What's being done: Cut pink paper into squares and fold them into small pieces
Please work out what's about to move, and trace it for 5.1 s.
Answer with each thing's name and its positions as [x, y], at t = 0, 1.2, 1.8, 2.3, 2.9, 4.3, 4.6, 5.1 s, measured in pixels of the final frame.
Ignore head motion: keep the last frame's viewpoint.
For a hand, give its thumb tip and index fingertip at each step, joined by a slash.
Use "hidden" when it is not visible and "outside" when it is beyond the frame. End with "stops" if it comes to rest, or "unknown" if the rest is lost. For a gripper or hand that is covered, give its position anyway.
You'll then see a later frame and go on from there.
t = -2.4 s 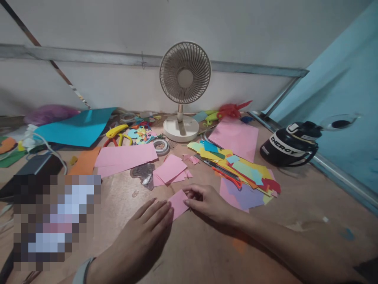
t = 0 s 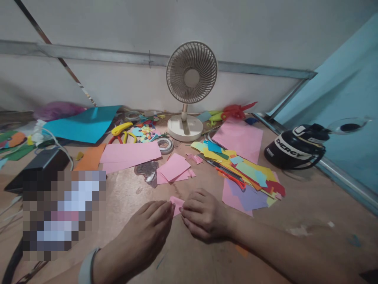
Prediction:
small pink folded paper: [177, 205] [177, 205] [178, 205] [181, 204] [180, 205] [175, 214] [174, 210] [174, 215]
left hand: [163, 223]/[177, 217] [164, 225]/[180, 213] [167, 225]/[180, 213] [167, 224]/[180, 212] [166, 224]/[182, 214] [172, 218]/[177, 204] [170, 211]/[173, 197] [179, 198]/[178, 212]
right hand: [185, 219]/[183, 219] [178, 225]/[175, 199] [179, 230]/[174, 195] [199, 236]/[193, 205] [186, 213]/[180, 204] [181, 213]/[179, 209] [179, 204]/[183, 209] [177, 202]/[182, 209]

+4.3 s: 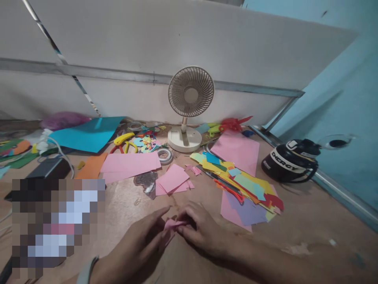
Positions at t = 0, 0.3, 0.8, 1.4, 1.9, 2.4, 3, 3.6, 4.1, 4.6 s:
small pink folded paper: [173, 228] [172, 223] [172, 228] [173, 225] [175, 218] stops
left hand: [170, 231]/[176, 217] [168, 224]/[171, 209] [178, 211]/[176, 225] [175, 213]/[175, 226] [169, 217]/[170, 220] [167, 225]/[178, 217] [167, 226]/[178, 218] [167, 224]/[178, 218] [169, 225]/[182, 214] [169, 223]/[179, 214]
right hand: [179, 226]/[177, 222] [177, 217]/[181, 222] [175, 215]/[180, 222] [180, 216]/[181, 224] [182, 213]/[179, 217] [185, 216]/[182, 219] [188, 226]/[181, 225] [188, 229]/[186, 233] [189, 229]/[184, 230] [184, 232]/[187, 235]

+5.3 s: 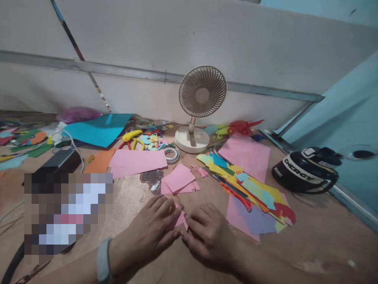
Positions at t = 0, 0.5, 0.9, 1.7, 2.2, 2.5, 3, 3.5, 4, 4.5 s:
small pink folded paper: [181, 219] [180, 215] [179, 215] [180, 215] [180, 215] [182, 216] [193, 222] [194, 222] [190, 219] [190, 218]
left hand: [180, 229]/[184, 214] [174, 239]/[181, 240] [175, 242]/[180, 242] [175, 240]/[180, 242] [175, 237]/[183, 238] [176, 236]/[181, 238] [181, 237]/[190, 218] [185, 245]/[201, 233] [182, 243]/[194, 223] [182, 243]/[193, 226]
right hand: [184, 231]/[186, 229] [187, 228]/[186, 228] [185, 224]/[184, 221] [190, 228]/[188, 224] [192, 228]/[187, 223] [198, 238]/[199, 239] [197, 211]/[192, 211] [197, 229]/[198, 224] [199, 229]/[190, 219] [200, 225]/[200, 227]

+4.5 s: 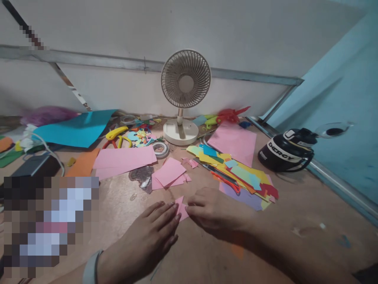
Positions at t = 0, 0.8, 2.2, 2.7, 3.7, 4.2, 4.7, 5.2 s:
left hand: [175, 235]/[185, 216] [169, 228]/[182, 218] [168, 224]/[181, 217] [172, 230]/[183, 213] [182, 247]/[186, 213] [183, 243]/[188, 220] [180, 239]/[190, 224] [185, 244]/[193, 210]
right hand: [192, 215]/[192, 217] [193, 214]/[185, 208] [191, 217]/[174, 208] [187, 214]/[184, 212] [183, 202]/[186, 206] [184, 200]/[188, 203] stops

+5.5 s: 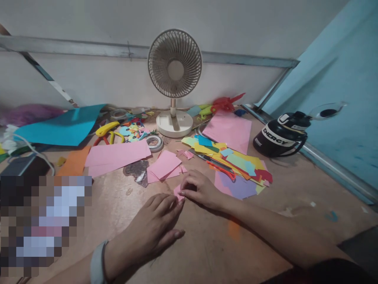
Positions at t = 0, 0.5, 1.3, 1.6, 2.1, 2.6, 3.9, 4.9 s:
left hand: [183, 233]/[188, 203] [183, 232]/[187, 208] [173, 233]/[186, 215] [172, 237]/[184, 220] [175, 244]/[181, 223] [175, 249]/[181, 223] [182, 244]/[187, 206] [179, 240]/[188, 206]
right hand: [179, 192]/[184, 193] [180, 187]/[183, 190] [181, 187]/[184, 190] [181, 188]/[184, 189] [181, 187]/[185, 190] [182, 186]/[184, 191] [183, 185]/[184, 188] [190, 189]/[185, 186]

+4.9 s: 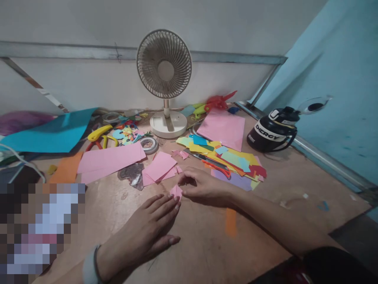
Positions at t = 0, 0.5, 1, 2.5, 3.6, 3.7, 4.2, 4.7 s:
small pink folded paper: [176, 192] [176, 195] [176, 195] [168, 208] [172, 196] [173, 196] [172, 193] [174, 192]
left hand: [177, 242]/[184, 206] [181, 242]/[184, 210] [191, 238]/[182, 217] [161, 205]/[170, 201] [163, 218]/[175, 207] [163, 217]/[175, 207] [163, 217]/[179, 205] [165, 215]/[180, 205]
right hand: [186, 190]/[181, 187] [174, 191]/[182, 180] [175, 191]/[184, 181] [177, 207]/[170, 210] [177, 197]/[178, 200] [177, 196]/[179, 199] [176, 191]/[177, 192] [179, 195]/[180, 191]

